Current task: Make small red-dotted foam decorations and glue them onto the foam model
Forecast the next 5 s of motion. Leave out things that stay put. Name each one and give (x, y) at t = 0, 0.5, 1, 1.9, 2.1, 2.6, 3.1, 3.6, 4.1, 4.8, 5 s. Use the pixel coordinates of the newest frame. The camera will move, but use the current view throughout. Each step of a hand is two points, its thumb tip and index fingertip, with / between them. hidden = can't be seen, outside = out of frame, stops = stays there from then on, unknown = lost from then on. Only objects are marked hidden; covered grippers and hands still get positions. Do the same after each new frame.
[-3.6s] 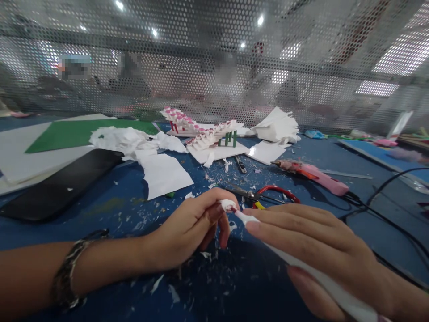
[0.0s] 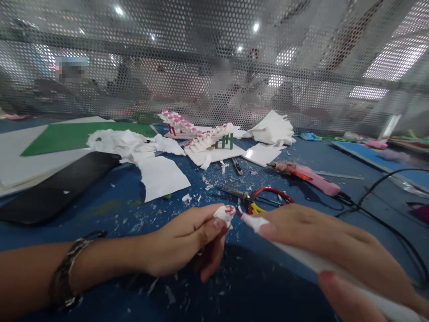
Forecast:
small white foam decoration with red dots: (226, 213) (226, 214) (225, 207) (224, 204) (223, 201) (219, 203) (215, 209) (213, 217) (213, 213) (218, 225) (218, 227)
white marker with red tip: (322, 267) (323, 262) (318, 268) (311, 260) (309, 261) (317, 275) (309, 284) (317, 275) (315, 277) (317, 290) (318, 293)
left hand: (235, 217)/(224, 249) (230, 216)/(223, 243) (220, 210)/(212, 234) (212, 211)/(217, 226) (216, 210)/(217, 228) (223, 210)/(216, 232) (219, 223)/(196, 230) (217, 226)/(200, 232) (216, 228)/(196, 234) (215, 238)/(203, 242) (215, 239)/(206, 245)
right hand: (311, 260)/(260, 235) (302, 253)/(258, 224) (285, 246)/(247, 222) (274, 233)/(242, 217) (274, 236)/(242, 218) (286, 261)/(245, 227) (277, 261)/(240, 232) (283, 267)/(241, 237) (276, 263)/(237, 235) (298, 291)/(244, 251) (303, 302)/(244, 255)

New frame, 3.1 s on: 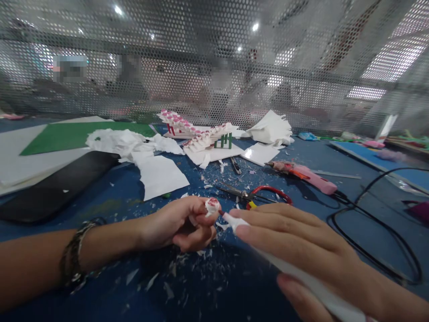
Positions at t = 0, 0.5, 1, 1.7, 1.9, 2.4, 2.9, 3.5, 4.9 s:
small white foam decoration with red dots: (212, 207) (211, 214) (211, 210) (216, 223) (216, 224) (218, 231) (218, 230) (219, 233) (220, 234)
white marker with red tip: (302, 276) (309, 267) (307, 269) (308, 280) (309, 283) (317, 285) (322, 284) (318, 285) (316, 282)
left hand: (217, 221)/(194, 227) (214, 223)/(198, 229) (214, 225)/(195, 231) (212, 235)/(201, 239) (212, 236)/(204, 241) (209, 239)/(204, 243) (210, 239)/(204, 244) (209, 239)/(203, 245) (217, 236)/(202, 250)
right hand: (272, 256)/(237, 228) (277, 261)/(238, 233) (270, 257)/(234, 231) (290, 283)/(240, 246) (295, 292)/(240, 250) (296, 291)/(235, 259) (303, 295)/(240, 263) (315, 297)/(242, 263) (311, 294)/(238, 258)

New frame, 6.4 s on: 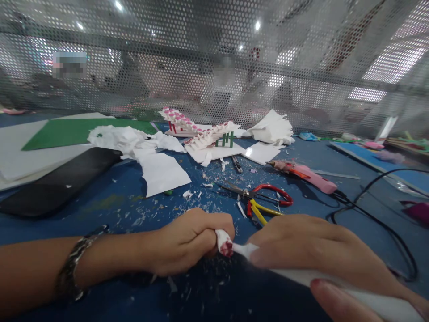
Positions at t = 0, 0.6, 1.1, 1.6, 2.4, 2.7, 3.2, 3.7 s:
small white foam decoration with red dots: (225, 243) (220, 231) (221, 208) (229, 206) (227, 211) stops
white marker with red tip: (325, 281) (329, 277) (313, 240) (313, 235) (311, 235) (309, 240) (307, 238) (306, 238)
left hand: (215, 234)/(221, 258) (218, 226)/(217, 243) (222, 203)/(211, 225) (232, 205)/(228, 219) (228, 213)/(224, 221) (228, 211)/(224, 219) (229, 208)/(226, 215) (227, 209)/(227, 215)
right hand: (330, 290)/(251, 266) (314, 282)/(251, 259) (290, 241)/(258, 217) (296, 231)/(264, 213) (298, 231)/(266, 224) (295, 237)/(263, 225) (287, 230)/(253, 222) (291, 233)/(256, 225)

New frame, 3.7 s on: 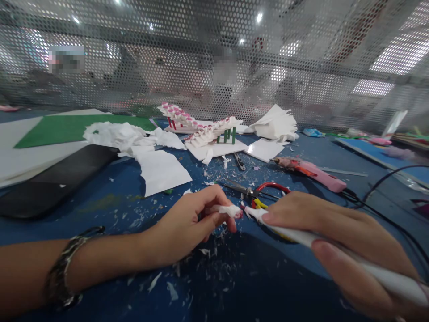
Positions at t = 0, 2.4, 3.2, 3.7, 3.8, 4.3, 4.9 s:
white marker with red tip: (325, 247) (338, 257) (338, 260) (342, 258) (340, 268) (342, 277) (340, 269)
left hand: (231, 210)/(230, 217) (241, 211)/(231, 218) (234, 204)/(220, 235) (233, 206)/(217, 234) (235, 206)/(217, 234) (233, 201)/(220, 229) (233, 205)/(226, 225)
right hand: (305, 240)/(265, 230) (332, 264)/(269, 236) (320, 254)/(271, 234) (309, 250)/(268, 230) (306, 251)/(267, 234) (306, 252)/(264, 234) (302, 248)/(263, 233)

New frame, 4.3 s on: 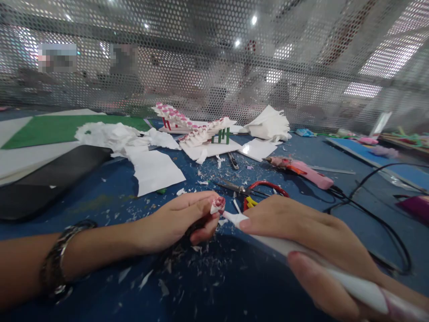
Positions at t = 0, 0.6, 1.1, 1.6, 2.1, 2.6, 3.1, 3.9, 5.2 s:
small white foam decoration with red dots: (217, 206) (224, 203) (223, 201) (220, 198) (219, 204) (222, 207) (219, 200) (221, 210) (206, 179)
white marker with red tip: (315, 262) (316, 256) (314, 253) (312, 251) (312, 251) (319, 245) (322, 241) (246, 161) (207, 159)
scissors with red and yellow handles: (248, 196) (248, 196) (248, 196) (248, 196) (248, 196) (248, 196) (248, 196) (248, 196) (256, 206)
left hand: (223, 198)/(211, 225) (223, 202)/(216, 221) (222, 200)/(218, 219) (218, 199)/(216, 213) (219, 207)/(213, 220) (217, 212)/(212, 225) (218, 205)/(217, 217) (225, 218)/(209, 242) (206, 179)/(210, 200)
right hand: (287, 243)/(248, 226) (285, 240)/(248, 226) (289, 236)/(251, 223) (280, 234)/(248, 219) (277, 235)/(245, 220) (285, 229)/(251, 218) (280, 220)/(249, 210) (247, 155)/(239, 159) (252, 217)/(269, 219)

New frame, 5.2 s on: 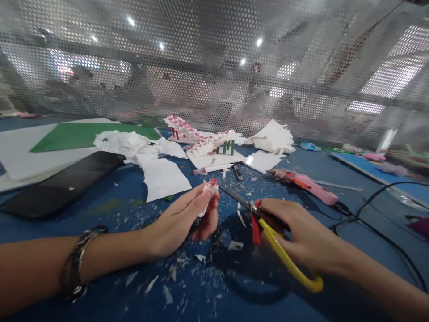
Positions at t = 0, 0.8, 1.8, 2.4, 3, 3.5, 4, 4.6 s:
small white foam decoration with red dots: (210, 189) (224, 200) (233, 213) (235, 214) (185, 166) (185, 166) (187, 158) (189, 179)
scissors with red and yellow handles: (260, 217) (255, 235) (259, 235) (256, 236) (267, 214) (252, 222) (254, 227) (254, 227)
left hand: (213, 188)/(216, 209) (224, 211)/(215, 236) (231, 227)/(210, 252) (229, 229)/(218, 254) (235, 246)/(211, 272) (175, 175)/(182, 167) (191, 162)/(192, 165) (194, 184)/(197, 176)
right hand: (256, 229)/(273, 232) (239, 280)/(260, 250) (241, 251)/(265, 247) (233, 249)/(253, 237) (255, 220)/(275, 229) (263, 232)/(256, 227) (269, 169)/(264, 169) (231, 138)/(231, 133)

